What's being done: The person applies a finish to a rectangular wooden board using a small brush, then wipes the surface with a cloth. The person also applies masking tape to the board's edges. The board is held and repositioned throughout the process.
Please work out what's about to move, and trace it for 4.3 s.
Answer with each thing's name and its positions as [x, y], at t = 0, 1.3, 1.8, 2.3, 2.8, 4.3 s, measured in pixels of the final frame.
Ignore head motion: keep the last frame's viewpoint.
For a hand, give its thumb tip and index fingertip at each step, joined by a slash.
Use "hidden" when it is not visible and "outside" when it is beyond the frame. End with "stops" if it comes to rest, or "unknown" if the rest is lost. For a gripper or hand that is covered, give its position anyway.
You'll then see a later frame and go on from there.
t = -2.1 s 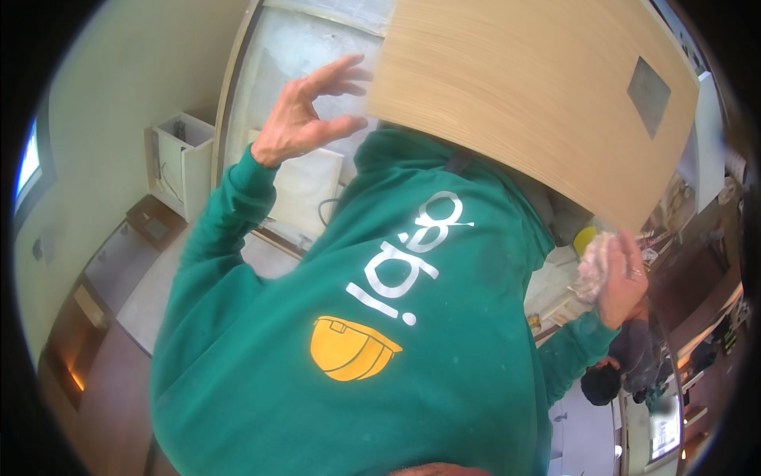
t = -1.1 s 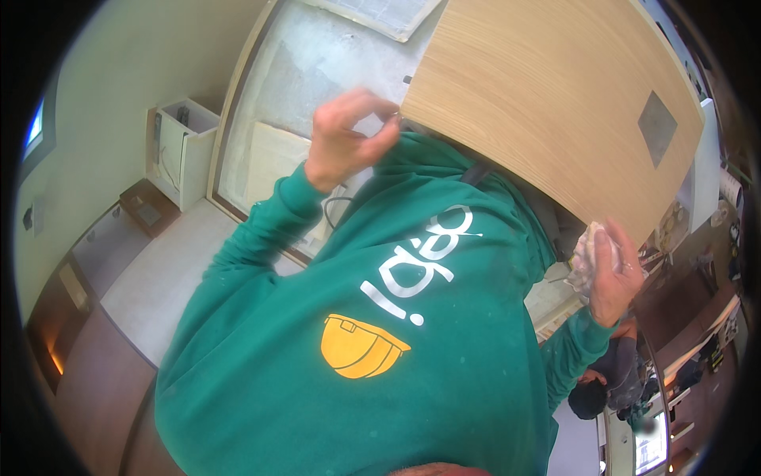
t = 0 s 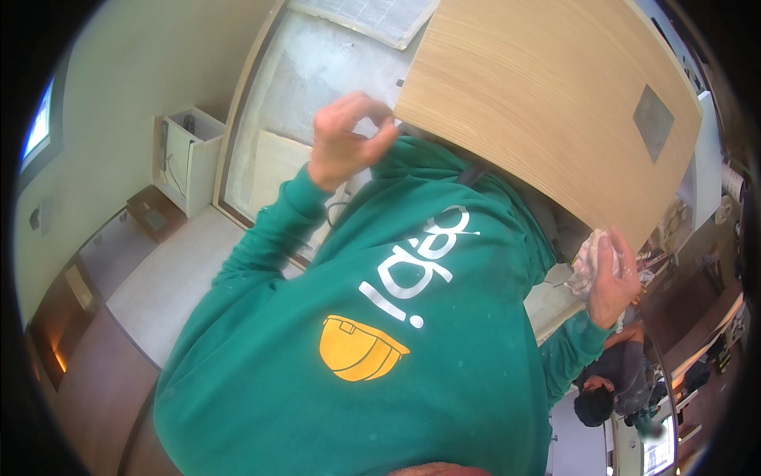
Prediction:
rectangular wooden board: [553, 101] [555, 93] [555, 107] [568, 113] [575, 123] [577, 86]
crumpled cloth rag: [590, 263] [588, 267] [589, 276] [574, 279] [564, 269] [563, 191]
left hand: [380, 117]/[385, 111] [391, 119]/[384, 121] [346, 116]/[347, 119] [443, 173]/[469, 138] [508, 208]/[551, 199] [510, 171]/[546, 117]
right hand: [605, 239]/[612, 228] [605, 242]/[612, 233] [604, 255]/[612, 247] [572, 267]/[602, 248] [562, 259]/[594, 237] [585, 184]/[586, 189]

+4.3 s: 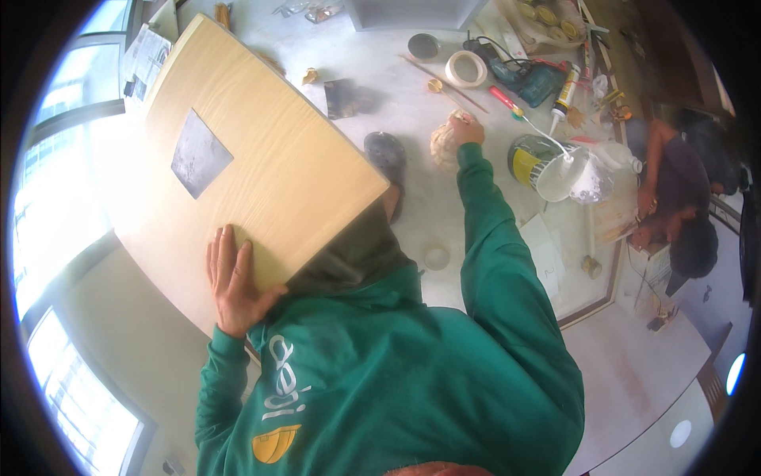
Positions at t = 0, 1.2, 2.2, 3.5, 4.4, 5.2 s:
rectangular wooden board: [238, 184] [240, 187] hidden [262, 164] [232, 201] [250, 200]
crumpled cloth rag: [446, 145] [419, 149] hidden hidden hidden hidden
small dark folded sandpaper: hidden [427, 121] [398, 224] [429, 231] [444, 132] [391, 178]
right hand: [449, 116]/[460, 114] [434, 116]/[441, 109] [405, 206]/[430, 196] [432, 204]/[437, 199] [456, 109]/[453, 102] [356, 181]/[374, 176]

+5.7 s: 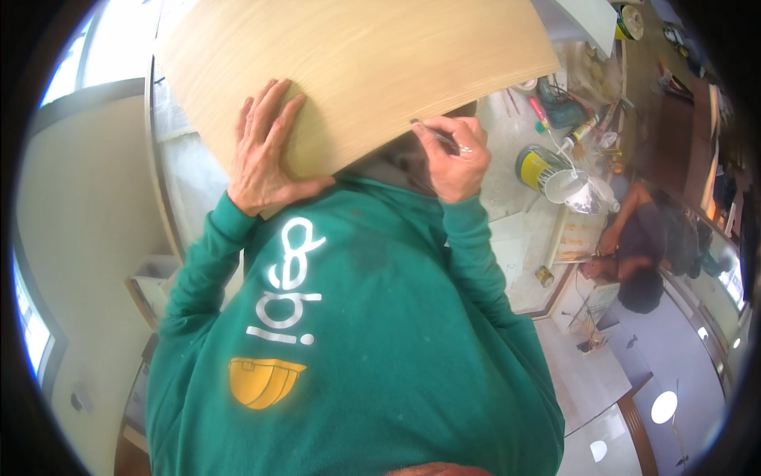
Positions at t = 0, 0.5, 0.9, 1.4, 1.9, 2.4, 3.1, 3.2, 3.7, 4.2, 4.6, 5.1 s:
rectangular wooden board: [351, 59] [329, 81] [321, 82] [308, 85] [303, 85] [314, 74] [310, 76] [317, 73] [310, 76] [351, 38] [343, 26] [330, 26]
small dark folded sandpaper: [440, 138] [152, 306] [204, 280] [158, 317] [125, 346] [124, 319] [116, 321] [124, 309] [398, 157] [579, 121] [539, 151] [519, 120]
left hand: [323, 176]/[303, 94] [279, 205]/[219, 152] [242, 157]/[255, 157] [239, 148]/[254, 155] [239, 136]/[253, 149] [238, 123]/[249, 134] [239, 118]/[251, 130] [242, 116]/[253, 128] [248, 153]/[242, 144] [260, 186]/[212, 135] [306, 175]/[285, 89] [295, 162]/[274, 78]
right hand: [423, 127]/[434, 125] [386, 163]/[390, 158] [381, 158]/[384, 149] [347, 176]/[350, 165] [312, 195]/[312, 186] [281, 196]/[287, 183] [285, 192]/[285, 182] [277, 196]/[277, 186] [479, 114]/[484, 105] [492, 97]/[511, 92] [501, 137]/[502, 134] [480, 127]/[493, 128]

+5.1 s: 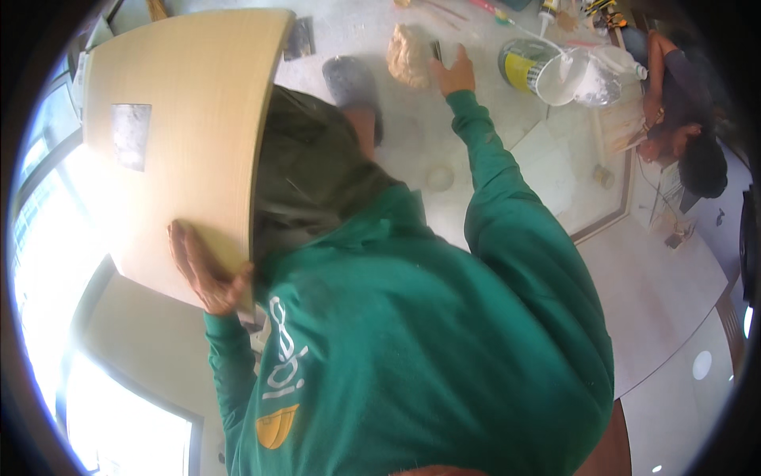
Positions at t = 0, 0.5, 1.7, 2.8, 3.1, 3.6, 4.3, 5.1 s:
rectangular wooden board: [184, 149] [191, 148] [155, 234] [172, 180] [178, 155] [192, 122] [208, 143] [207, 109]
masking tape roll: [439, 177] hidden [202, 384] [197, 299] [211, 254] [214, 251] [189, 315] [227, 361]
left hand: [249, 257]/[187, 223] [227, 243]/[185, 218] [246, 269]/[223, 243] [182, 274]/[176, 273] [168, 261]/[167, 251] [132, 247]/[137, 235] [198, 296]/[188, 290] [240, 272]/[226, 270]
right hand: [437, 63]/[455, 54] [428, 169]/[437, 172] [277, 302]/[273, 283] [282, 238]/[273, 229] [288, 201]/[280, 194] [288, 200]/[279, 193] [268, 253]/[257, 248] [298, 284]/[291, 285]

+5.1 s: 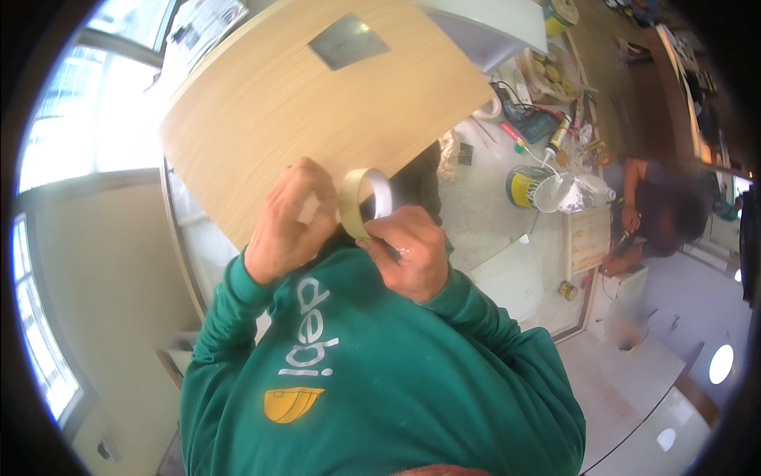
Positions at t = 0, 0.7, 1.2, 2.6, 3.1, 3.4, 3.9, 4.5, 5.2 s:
rectangular wooden board: [315, 107] [315, 107] [315, 107] [315, 107] [315, 107] [315, 107] [315, 107] [334, 106] [345, 87]
masking tape roll: [365, 202] [369, 228] [357, 205] [350, 214] [347, 214] [347, 211] [347, 211] [351, 213] [392, 205]
left hand: [330, 202]/[326, 189] [389, 47]/[385, 48] [464, 71]/[462, 68] [483, 95]/[473, 87] [478, 94]/[476, 85] [480, 96]/[476, 85] [486, 90]/[476, 77] [392, 168]/[376, 171] [447, 156]/[444, 150]
right hand: [367, 241]/[369, 233] [366, 230]/[355, 238] [382, 200]/[355, 198] [369, 203]/[341, 206] [366, 204]/[337, 205] [366, 202]/[337, 202] [367, 202]/[337, 203] [369, 213]/[353, 215] [500, 90]/[489, 97]

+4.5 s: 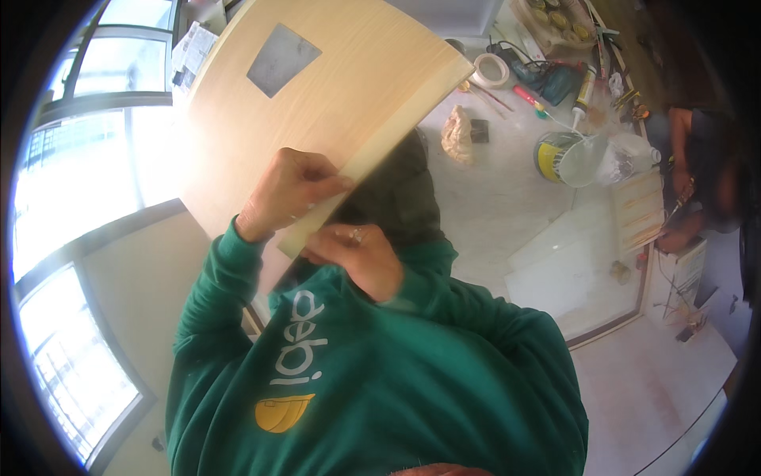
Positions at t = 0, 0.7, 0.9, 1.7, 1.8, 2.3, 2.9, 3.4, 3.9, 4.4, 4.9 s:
rectangular wooden board: [309, 119] [314, 97] [301, 116] [304, 134] [302, 132] [303, 129] [304, 129] [303, 133] stops
masking tape roll: [304, 238] [295, 241] [289, 253] [307, 235] [305, 235] [309, 235] [310, 234] [312, 229] [308, 225] [315, 224] [352, 231]
left hand: [344, 181]/[334, 185] [340, 173]/[348, 162] [327, 212]/[339, 182] [352, 181]/[338, 186] [351, 181]/[338, 184] [352, 180]/[337, 186] [354, 180]/[336, 187] [354, 178]/[329, 185] [352, 178]/[330, 183] [353, 177]/[332, 180] [338, 177]/[309, 171]
right hand: [319, 236]/[311, 238] [460, 52]/[458, 63] [458, 52]/[458, 65] [465, 54]/[467, 62] [464, 54]/[466, 62] [461, 59]/[462, 65] [389, 131]/[395, 134] [406, 97]/[415, 101] [406, 96]/[414, 102] [405, 98]/[416, 104] [350, 162]/[386, 129]

